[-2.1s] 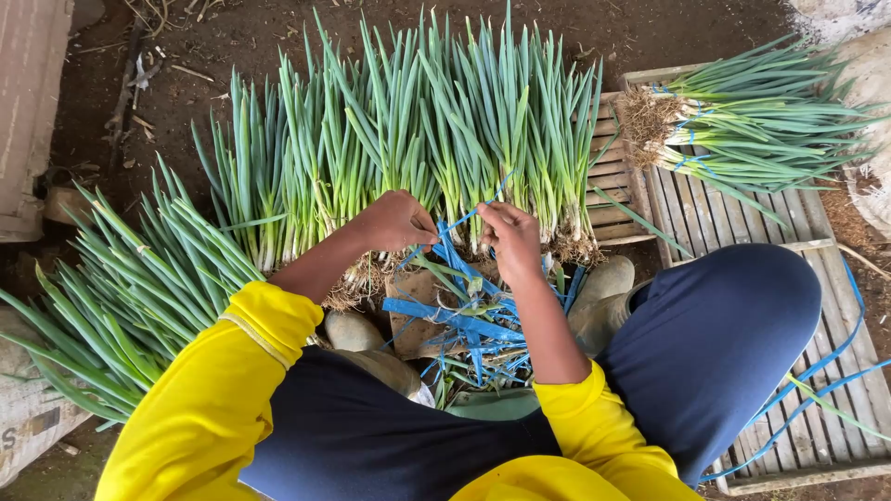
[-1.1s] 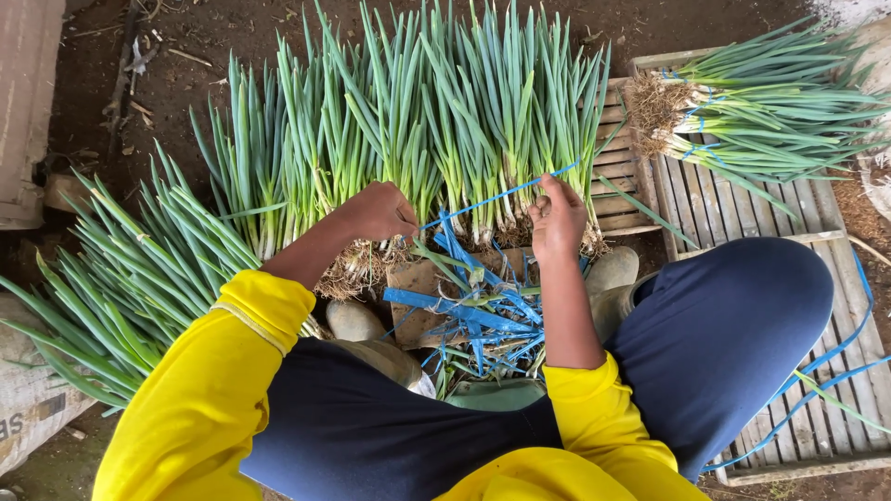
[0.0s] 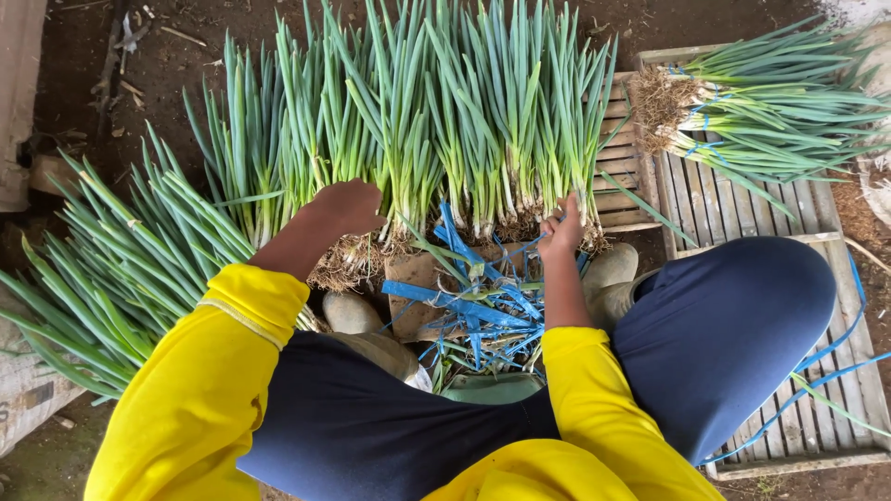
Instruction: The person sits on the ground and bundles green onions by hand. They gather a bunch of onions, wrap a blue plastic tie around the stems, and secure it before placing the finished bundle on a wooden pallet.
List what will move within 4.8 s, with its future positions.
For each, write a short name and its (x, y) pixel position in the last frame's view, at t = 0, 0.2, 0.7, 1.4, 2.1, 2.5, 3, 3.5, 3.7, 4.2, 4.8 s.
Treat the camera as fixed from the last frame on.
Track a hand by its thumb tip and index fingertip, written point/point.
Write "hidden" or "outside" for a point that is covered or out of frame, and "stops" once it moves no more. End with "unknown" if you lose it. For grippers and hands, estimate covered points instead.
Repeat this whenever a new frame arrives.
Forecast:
blue plastic tie: hidden hidden hidden hidden (500, 175) (445, 215) (540, 185) (534, 194) (534, 206) (536, 244) (484, 200)
bunch of green onions: hidden hidden (512, 126) (509, 128) (468, 115) (404, 96) (400, 87) (402, 87) (401, 87) (370, 63) (412, 143)
left hand: (385, 223)/(368, 216) (386, 224)/(370, 215) (384, 226)/(370, 219) (388, 223)/(371, 218) (429, 171)/(417, 188) (439, 179)/(411, 163) (401, 156)/(380, 128) (403, 159)/(386, 135) (401, 159)/(384, 134) (390, 114)/(393, 107) (446, 199)/(431, 196)
right hand: (567, 198)/(558, 204) (516, 204)/(521, 207) (504, 221)/(521, 216) (505, 211)/(528, 214) (461, 186)/(463, 204) (409, 237)/(426, 219) (525, 195)/(532, 190) (517, 203)/(540, 191) (518, 202)/(533, 200) (505, 185)/(517, 188) (470, 231)/(487, 212)

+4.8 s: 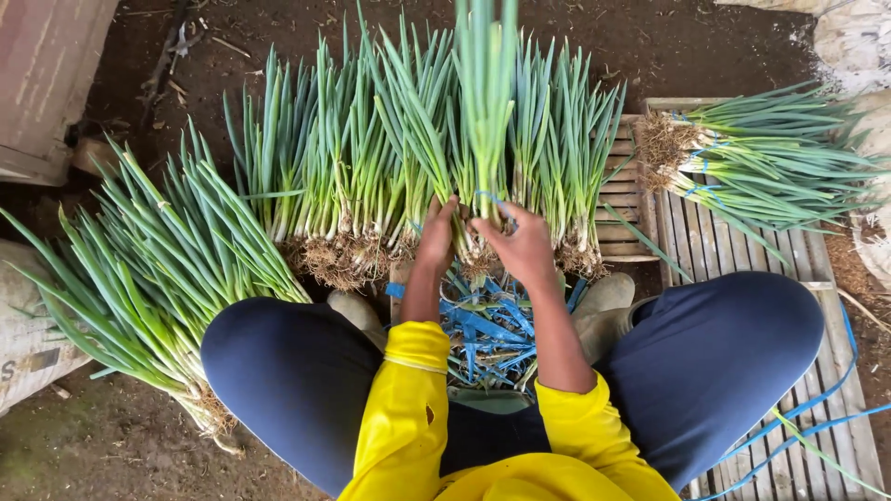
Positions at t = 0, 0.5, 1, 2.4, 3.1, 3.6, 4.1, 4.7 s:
blue plastic tie: (490, 198) (458, 223) (518, 233) (513, 227) (505, 271) hidden hidden (575, 223)
bunch of green onions: (429, 146) (415, 150) (418, 148) (432, 154) (426, 148) (533, 164) (531, 170) (455, 137)
left hand: (455, 198)/(441, 198) (454, 199)/(425, 199) (452, 206)/(412, 205) (446, 224)/(438, 211) (454, 214)/(428, 192) (502, 247)/(492, 213) (489, 262)/(488, 245) (482, 227)/(479, 230)
right hand: (475, 223)/(492, 210) (453, 244)/(467, 223) (506, 237)/(514, 239) (482, 236)/(482, 234) (481, 235)/(482, 231) (493, 223)/(502, 229) (500, 214)/(512, 222) (546, 223)/(547, 224)

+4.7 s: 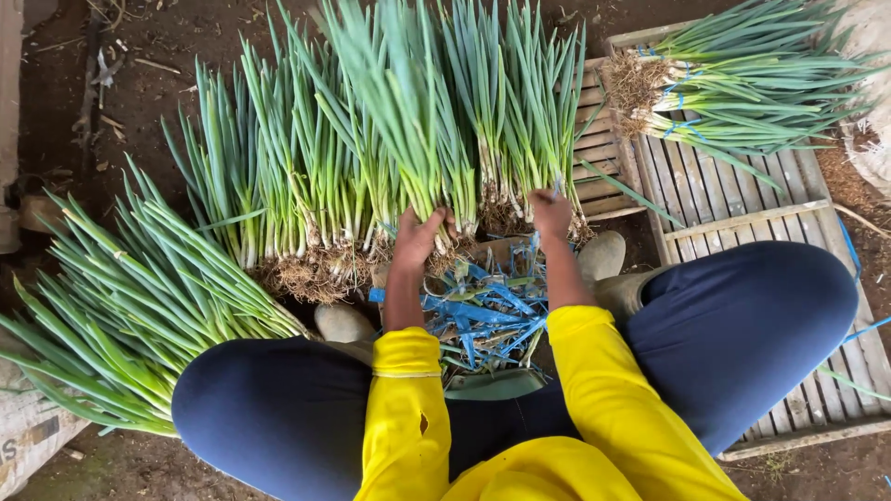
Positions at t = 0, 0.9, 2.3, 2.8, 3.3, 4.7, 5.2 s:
blue plastic tie: (555, 188) (524, 187) (459, 230) (515, 289) (490, 206) (442, 174) (444, 172)
bunch of green onions: (406, 125) (403, 135) (386, 129) (416, 102) (463, 75) (507, 71) (512, 76)
left hand: (454, 217)/(453, 220) (439, 214)/(442, 220) (437, 203)/(417, 196) (455, 222)/(423, 188) (481, 233)/(441, 180) (479, 216)/(452, 171) (478, 210)/(452, 180)
right hand: (525, 194)/(527, 195) (512, 200)/(523, 197) (451, 250)/(457, 239) (516, 213)/(519, 205) (463, 229)/(479, 218) (453, 162)/(503, 164) (454, 156)/(486, 165)

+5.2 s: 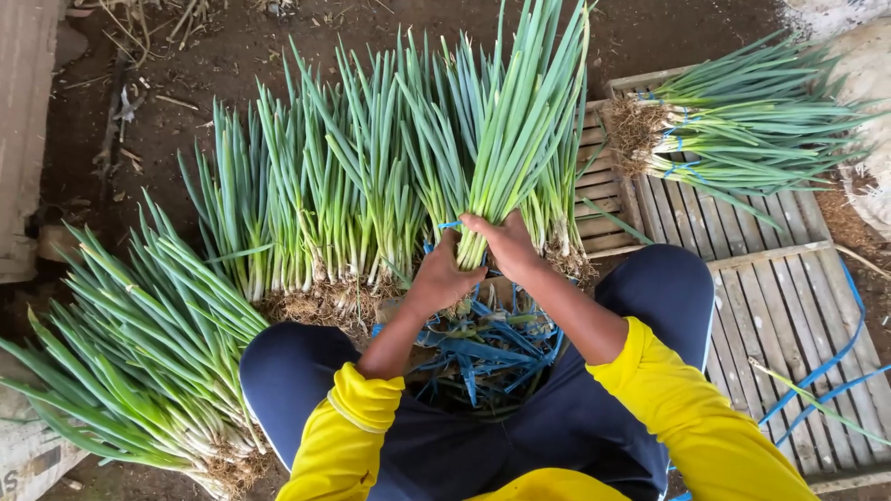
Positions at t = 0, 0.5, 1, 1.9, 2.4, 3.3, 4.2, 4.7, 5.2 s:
blue plastic tie: (451, 225) (447, 218) (449, 211) (452, 196) (454, 198) (457, 202) (473, 189) (466, 193) (457, 200)
bunch of green onions: (518, 139) (507, 134) (515, 132) (496, 142) (485, 143) (503, 149) (529, 143) (516, 135) (505, 138)
left hand: (484, 266)/(459, 233) (476, 266)/(469, 254) (482, 264)/(478, 257) (470, 250)/(475, 241) (456, 237)/(466, 229) (470, 243)/(464, 223) (500, 278)/(461, 236) (478, 262)/(465, 234) (482, 263)/(457, 232)
right hand: (462, 213)/(493, 218) (468, 213)/(490, 222) (473, 220)/(483, 214) (459, 217)/(489, 227) (481, 203)/(467, 203) (470, 210)/(481, 218) (482, 191)/(515, 196) (469, 198)/(487, 211) (460, 213)/(486, 234)

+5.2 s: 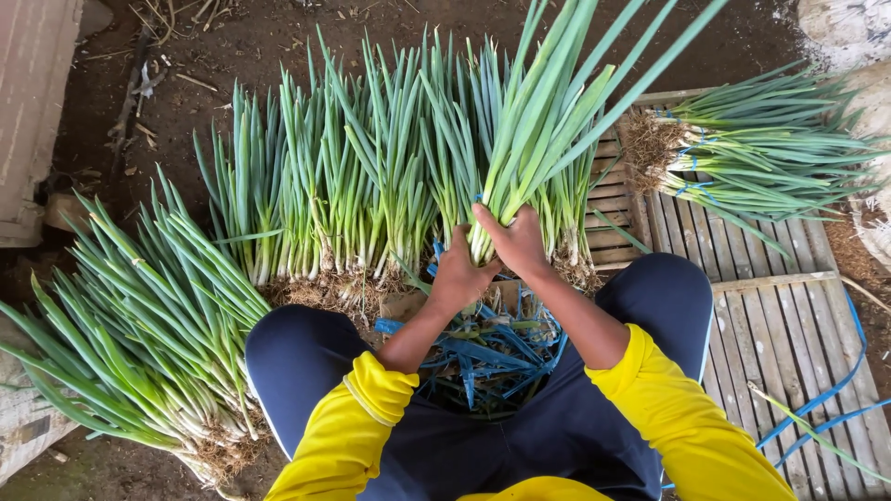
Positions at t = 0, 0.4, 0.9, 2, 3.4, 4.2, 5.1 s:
blue plastic tie: (477, 198) (476, 201) (495, 203) (437, 222) (436, 225) (433, 219) (471, 215)
bunch of green onions: (530, 139) (530, 136) (456, 130) (507, 133) (518, 142) (522, 139) (440, 125)
left hand: (497, 262)/(473, 230) (498, 264)/(493, 266) (464, 228)/(462, 237) (486, 247)/(489, 241) (491, 252)/(492, 253) (492, 251)/(486, 260) (454, 206)/(443, 224)
right hand: (480, 211)/(503, 234) (483, 217)/(499, 232) (502, 206)/(492, 188) (479, 235)/(468, 229) (483, 237)/(475, 234) (487, 238)/(482, 236) (477, 220)/(475, 215)

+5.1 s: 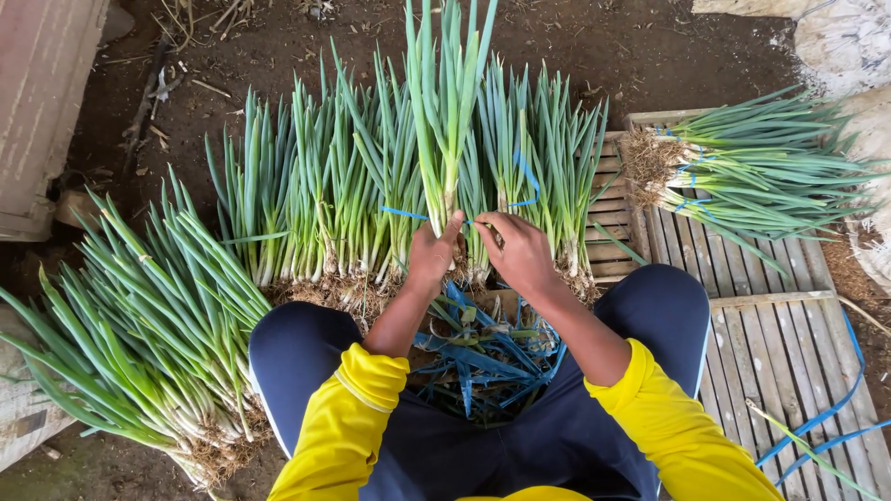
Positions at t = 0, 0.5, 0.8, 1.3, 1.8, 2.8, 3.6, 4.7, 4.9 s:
blue plastic tie: (473, 220) (456, 202) (442, 237) (446, 237) (456, 243) (460, 233) (467, 237) (473, 239) (477, 240)
bunch of green onions: (445, 132) (469, 157) (464, 175) (467, 177) (472, 173) (473, 171) (477, 172) stops
left hand: (457, 211)/(446, 229) (451, 223)/(474, 257) (451, 239)/(464, 254) (460, 238)/(464, 258) (457, 243)/(455, 257) (464, 246)/(460, 236) (468, 242)/(463, 240) (470, 248)/(472, 236) (475, 249)/(475, 241)
right hand: (479, 225)/(477, 220) (468, 236)/(479, 220) (465, 245)/(472, 227) (468, 247)/(473, 236) (470, 247)/(472, 238) (474, 244)/(476, 236) (471, 246)/(466, 241) (478, 243)/(476, 240) (480, 242)/(481, 237)

